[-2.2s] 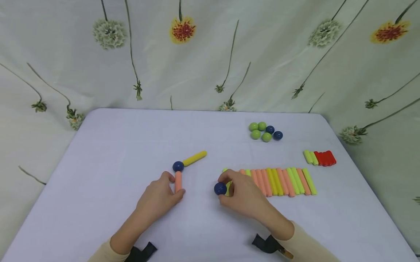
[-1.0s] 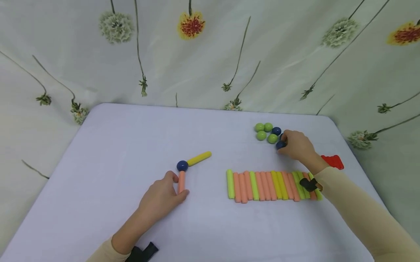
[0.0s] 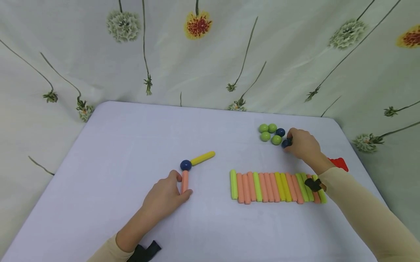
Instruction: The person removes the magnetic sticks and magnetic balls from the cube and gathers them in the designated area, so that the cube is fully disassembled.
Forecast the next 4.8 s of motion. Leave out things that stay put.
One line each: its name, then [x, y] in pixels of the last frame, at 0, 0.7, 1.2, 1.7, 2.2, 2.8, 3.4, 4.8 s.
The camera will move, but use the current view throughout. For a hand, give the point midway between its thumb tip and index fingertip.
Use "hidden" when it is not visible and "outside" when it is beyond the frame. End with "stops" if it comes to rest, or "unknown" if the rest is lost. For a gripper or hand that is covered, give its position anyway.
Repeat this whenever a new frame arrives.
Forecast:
dark blue magnetic ball: [286, 144] [287, 145] [287, 146] [286, 145] [288, 146] [272, 143] [254, 133] [255, 135]
right hand: [278, 145] [279, 146] [278, 147] [277, 147] [277, 148] [263, 144] [246, 133] [248, 135]

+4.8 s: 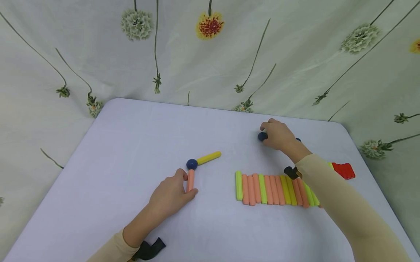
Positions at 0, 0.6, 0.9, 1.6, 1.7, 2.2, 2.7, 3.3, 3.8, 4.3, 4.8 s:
yellow magnetic stick: [209, 158] [209, 158] [209, 158] [204, 161] [201, 162] [204, 157] [227, 185] [230, 182] [233, 180] stops
dark blue magnetic ball: [192, 164] [192, 164] [192, 164] [192, 164] [192, 164] [192, 164] [192, 164] [198, 168] [198, 174] [198, 176] [205, 173]
salmon pink magnetic stick: [191, 180] [190, 181] [191, 180] [191, 181] [191, 181] [191, 181] [191, 182] [196, 184] [203, 196] [202, 190] [210, 183]
right hand: [254, 136] [252, 136] [251, 137] [191, 163] [189, 164] [194, 159] [211, 169] [202, 179] [193, 187] [194, 191] [204, 182]

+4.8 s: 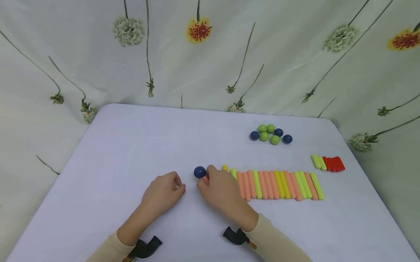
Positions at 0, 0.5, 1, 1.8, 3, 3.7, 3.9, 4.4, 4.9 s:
dark blue magnetic ball: [199, 172] [224, 167] [226, 157] [270, 134] [286, 130] stops
salmon pink magnetic stick: [205, 181] [234, 173] [234, 163] hidden hidden [307, 141] [307, 138] [272, 142] [220, 179]
right hand: [199, 180] [222, 169] [217, 157] [260, 134] [279, 130] [284, 125] [288, 121] [259, 132] [211, 166]

